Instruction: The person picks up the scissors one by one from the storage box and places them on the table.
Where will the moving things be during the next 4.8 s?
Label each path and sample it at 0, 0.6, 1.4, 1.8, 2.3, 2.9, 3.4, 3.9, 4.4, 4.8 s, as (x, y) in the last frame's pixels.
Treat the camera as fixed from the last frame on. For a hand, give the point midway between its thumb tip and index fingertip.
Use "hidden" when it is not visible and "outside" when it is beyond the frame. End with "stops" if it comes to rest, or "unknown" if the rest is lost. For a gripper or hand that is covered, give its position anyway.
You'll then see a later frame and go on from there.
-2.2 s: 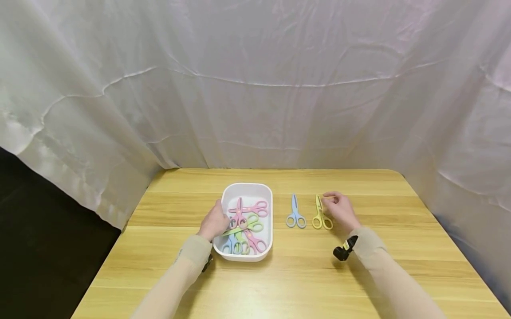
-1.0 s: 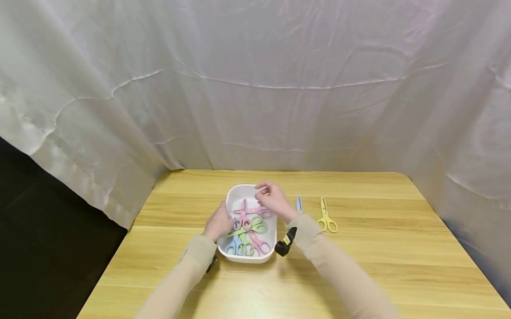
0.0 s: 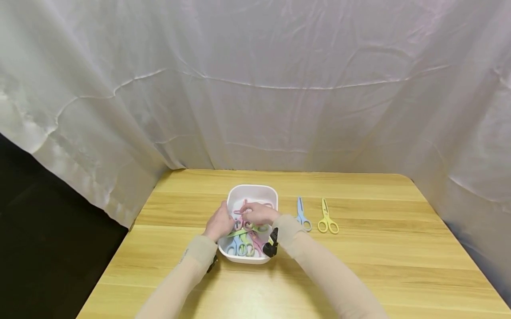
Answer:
right hand: (243, 216) (243, 219) (240, 222) (236, 220) (238, 221) (242, 221) (245, 224) (250, 223) (251, 222) (252, 218)

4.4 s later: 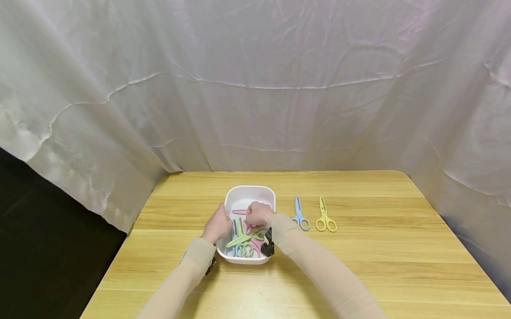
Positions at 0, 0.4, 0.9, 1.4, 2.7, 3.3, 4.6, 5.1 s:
pink scissors: (249, 223) (248, 222) (247, 220) (246, 215) (248, 208) (248, 207) (258, 203) (268, 204)
right hand: (249, 222) (250, 218) (248, 215) (246, 210) (248, 200) (248, 200) (256, 198) (267, 199)

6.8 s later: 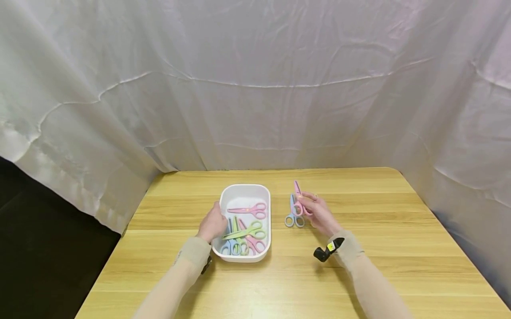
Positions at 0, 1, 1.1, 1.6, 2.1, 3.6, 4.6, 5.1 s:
pink scissors: (301, 201) (321, 200) (322, 200) (332, 202) (344, 209) stops
right hand: (300, 197) (321, 195) (323, 195) (333, 198) (344, 204) (346, 207) (345, 211) (345, 212)

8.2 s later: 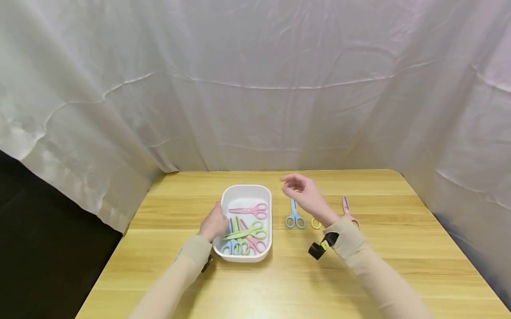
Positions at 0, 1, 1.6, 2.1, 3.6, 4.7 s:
white plastic storage box: (244, 223) (243, 234) (243, 240) stops
left hand: (224, 210) (226, 220) (220, 220) (220, 213) (223, 213) (224, 212)
right hand: (283, 185) (234, 206) (224, 216) (224, 226) (228, 243) (234, 242)

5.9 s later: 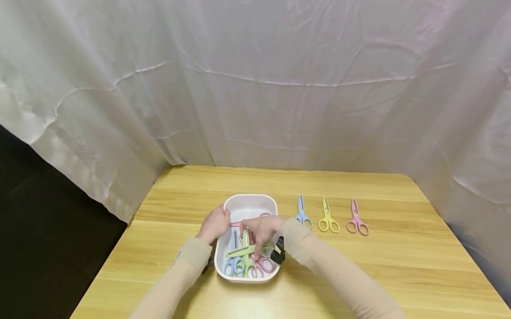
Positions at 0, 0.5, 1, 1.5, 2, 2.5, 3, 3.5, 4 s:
white plastic storage box: (248, 237) (248, 238) (248, 238) (249, 238) (248, 232) (248, 232) (245, 230) (243, 225) (243, 223)
light green scissors: (252, 249) (252, 243) (254, 233) (254, 232) (251, 230) (249, 227) (249, 224) (250, 218) (261, 213)
left hand: (230, 207) (230, 208) (230, 207) (228, 218) (226, 212) (226, 211) (225, 208) (222, 202) (222, 202)
right hand: (249, 247) (250, 244) (248, 238) (246, 235) (242, 230) (240, 226) (242, 218) (246, 209) (257, 202)

